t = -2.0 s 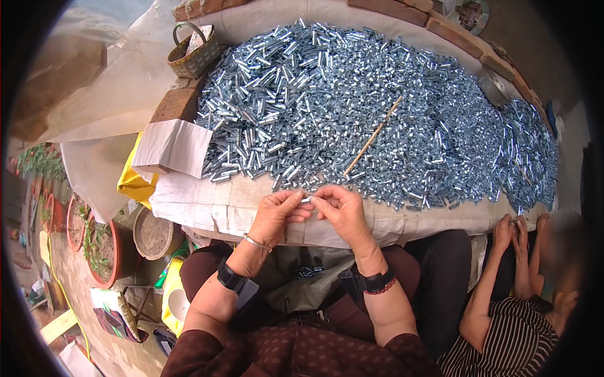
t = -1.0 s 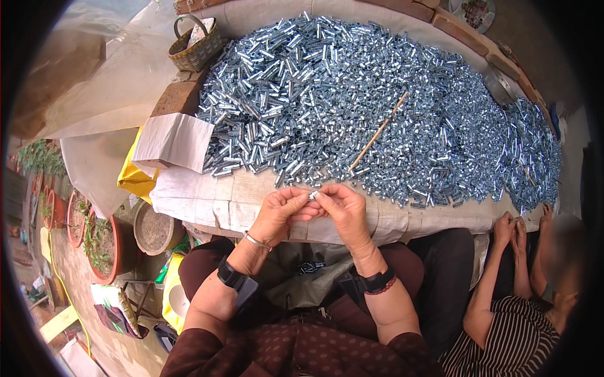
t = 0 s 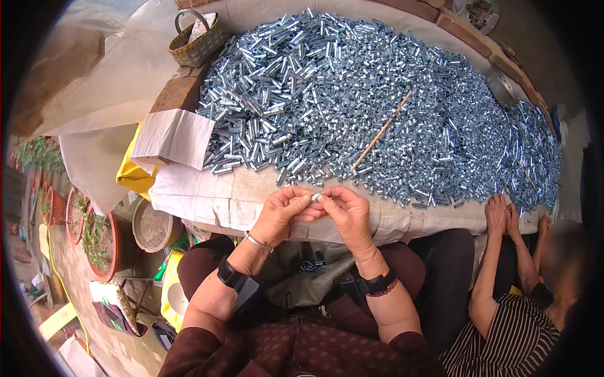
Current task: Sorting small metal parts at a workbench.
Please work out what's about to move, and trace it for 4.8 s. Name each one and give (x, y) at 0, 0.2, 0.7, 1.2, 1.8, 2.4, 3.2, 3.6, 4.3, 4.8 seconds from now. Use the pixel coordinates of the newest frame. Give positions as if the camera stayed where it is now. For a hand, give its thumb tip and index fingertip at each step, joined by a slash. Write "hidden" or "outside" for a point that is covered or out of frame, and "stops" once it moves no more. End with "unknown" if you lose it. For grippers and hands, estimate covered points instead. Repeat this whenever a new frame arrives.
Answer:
left hand: (305, 196)/(312, 197) (307, 194)/(314, 195) (303, 191)/(312, 190) (311, 197)/(320, 195) (310, 198)/(320, 199) (307, 195)/(317, 200) (305, 193)/(313, 195) (302, 196)/(309, 200) (284, 177)/(278, 174) (284, 176)/(280, 168)
right hand: (324, 197)/(321, 195) (324, 194)/(321, 193) (329, 194)/(329, 191) (327, 196)/(328, 194) (326, 198)/(327, 197) (326, 202)/(325, 201) (321, 201)/(319, 198) (319, 201)/(316, 201) (319, 183)/(323, 182) (312, 180)/(315, 180)

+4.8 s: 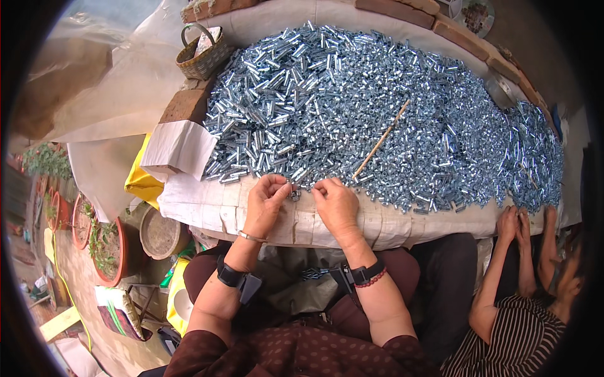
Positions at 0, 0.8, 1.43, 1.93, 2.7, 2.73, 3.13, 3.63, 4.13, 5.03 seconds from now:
silver metal sleeve: (281, 187) (303, 199) (305, 198) (310, 246) hidden hidden hidden hidden hidden hidden
silver metal sleeve: hidden hidden hidden hidden (299, 192) (300, 191) (310, 195) (314, 199) (308, 199) hidden
left hand: (289, 186)/(285, 179) (301, 202)/(304, 192) (299, 204)/(304, 194) (312, 220)/(316, 214) (301, 196)/(300, 188) (301, 195)/(299, 188) (303, 200)/(306, 193) (306, 203)/(312, 196) (305, 204)/(309, 195) (296, 189)/(295, 184)
right hand: (316, 190)/(319, 190) (321, 192)/(319, 194) (316, 195)/(312, 195) (330, 193)/(329, 195) (320, 190)/(326, 189) (320, 190)/(326, 189) (326, 190)/(326, 192) (325, 194)/(324, 196) (319, 195)/(316, 198) (314, 186)/(319, 185)

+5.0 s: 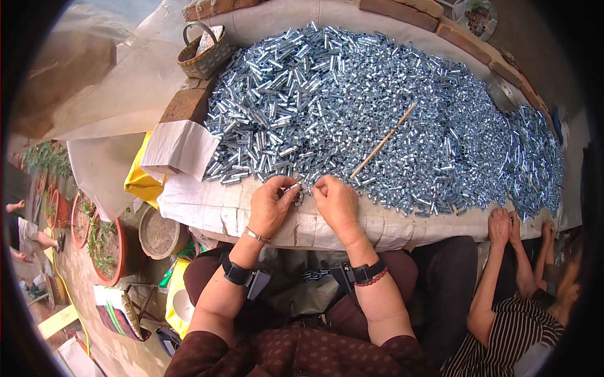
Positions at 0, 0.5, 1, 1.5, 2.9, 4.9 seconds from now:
silver metal sleeve: (292, 187) (305, 191) hidden hidden hidden hidden
silver metal sleeve: hidden hidden hidden hidden (299, 182) (283, 176)
left hand: (297, 191)/(295, 186) (299, 195)/(303, 191) (301, 201)/(308, 199) (308, 204)/(310, 194) (301, 185)/(296, 180) (290, 174)/(295, 164)
right hand: (315, 188)/(320, 187) (316, 187)/(317, 187) (315, 195)/(311, 196) (323, 192)/(320, 192) (327, 296)/(320, 294) (329, 192)/(332, 193)

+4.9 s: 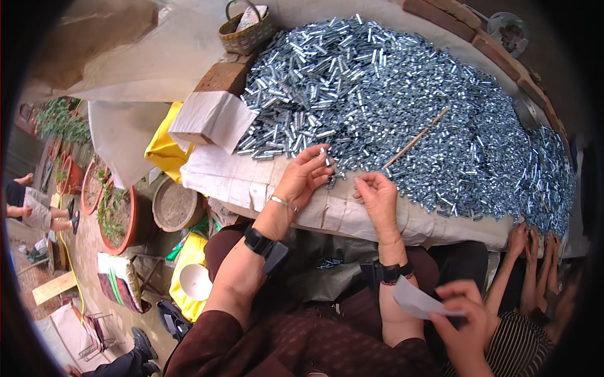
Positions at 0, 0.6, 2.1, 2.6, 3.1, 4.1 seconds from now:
silver metal sleeve: (326, 156) (348, 179) (342, 187) (343, 193) hidden hidden
silver metal sleeve: hidden hidden hidden hidden (310, 158) (331, 175)
left hand: (333, 155)/(338, 147) (344, 186)/(346, 175) (336, 190)/(339, 185) (337, 196)/(342, 192) (315, 161)/(315, 152) (328, 171)/(330, 164)
right hand: (366, 181)/(369, 182) (364, 181)/(362, 182) (355, 182)/(350, 185) (358, 184)/(353, 187) (351, 180)/(353, 176) (350, 178)/(352, 179)

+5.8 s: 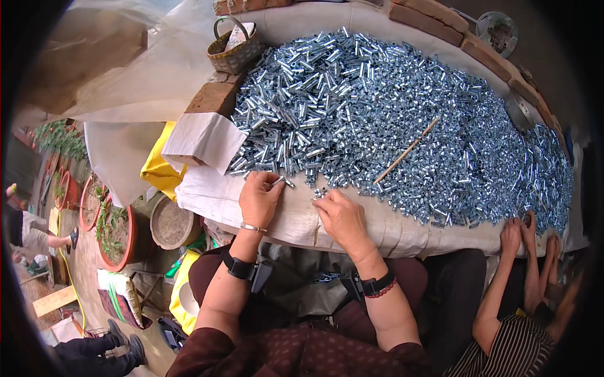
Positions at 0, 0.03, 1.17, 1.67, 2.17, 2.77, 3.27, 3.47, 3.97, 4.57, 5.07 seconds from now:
silver metal sleeve: (277, 181) (278, 181) (324, 198) (321, 198) (323, 198) (324, 226) hidden hidden hidden hidden hidden
silver metal sleeve: (289, 183) (289, 183) (289, 183) (289, 183) (289, 183) (289, 183) (287, 185) (284, 183) (323, 196) (322, 198) (325, 205)
left hand: (280, 182)/(274, 180) (281, 183)/(275, 180) (313, 198)/(317, 194) (314, 200)/(319, 195) unknown
right hand: (320, 208)/(319, 203) (320, 208)/(319, 204) (333, 195)/(331, 197) (332, 195)/(329, 197) (334, 195)/(329, 197) (347, 188)/(344, 191) (328, 191)/(332, 192) (329, 193)/(332, 194) (335, 193)/(334, 193) (328, 197)/(327, 197) (336, 194)/(332, 200)

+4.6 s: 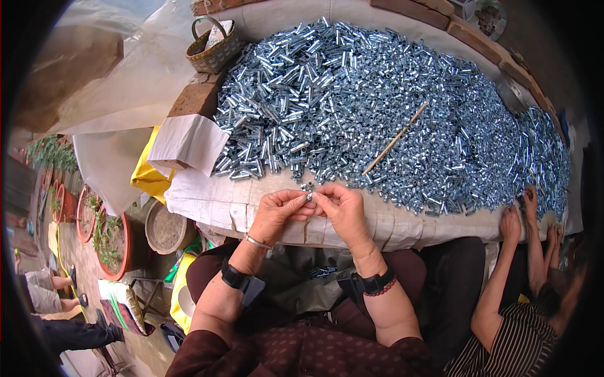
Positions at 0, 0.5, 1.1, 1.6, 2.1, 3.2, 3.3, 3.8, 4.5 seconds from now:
silver metal sleeve: hidden hidden (258, 172) (292, 184) (310, 194) (314, 211) (307, 250) hidden hidden
silver metal sleeve: hidden hidden hidden hidden hidden hidden hidden (288, 177) (311, 196)
left hand: (301, 197)/(308, 193) (305, 206)/(311, 203) (265, 171)/(258, 169) (292, 187)/(294, 176) (303, 197)/(307, 191) (307, 211)/(311, 206) (307, 219)/(310, 215) (293, 179)/(292, 172) (303, 198)/(309, 194)
right hand: (316, 195)/(315, 195) (323, 192)/(320, 198) (317, 195)/(317, 193) (316, 194)/(315, 194) (321, 190)/(319, 190) (324, 192)/(322, 196) (331, 187)/(332, 190) (309, 199)/(314, 200) (321, 193)/(320, 194)

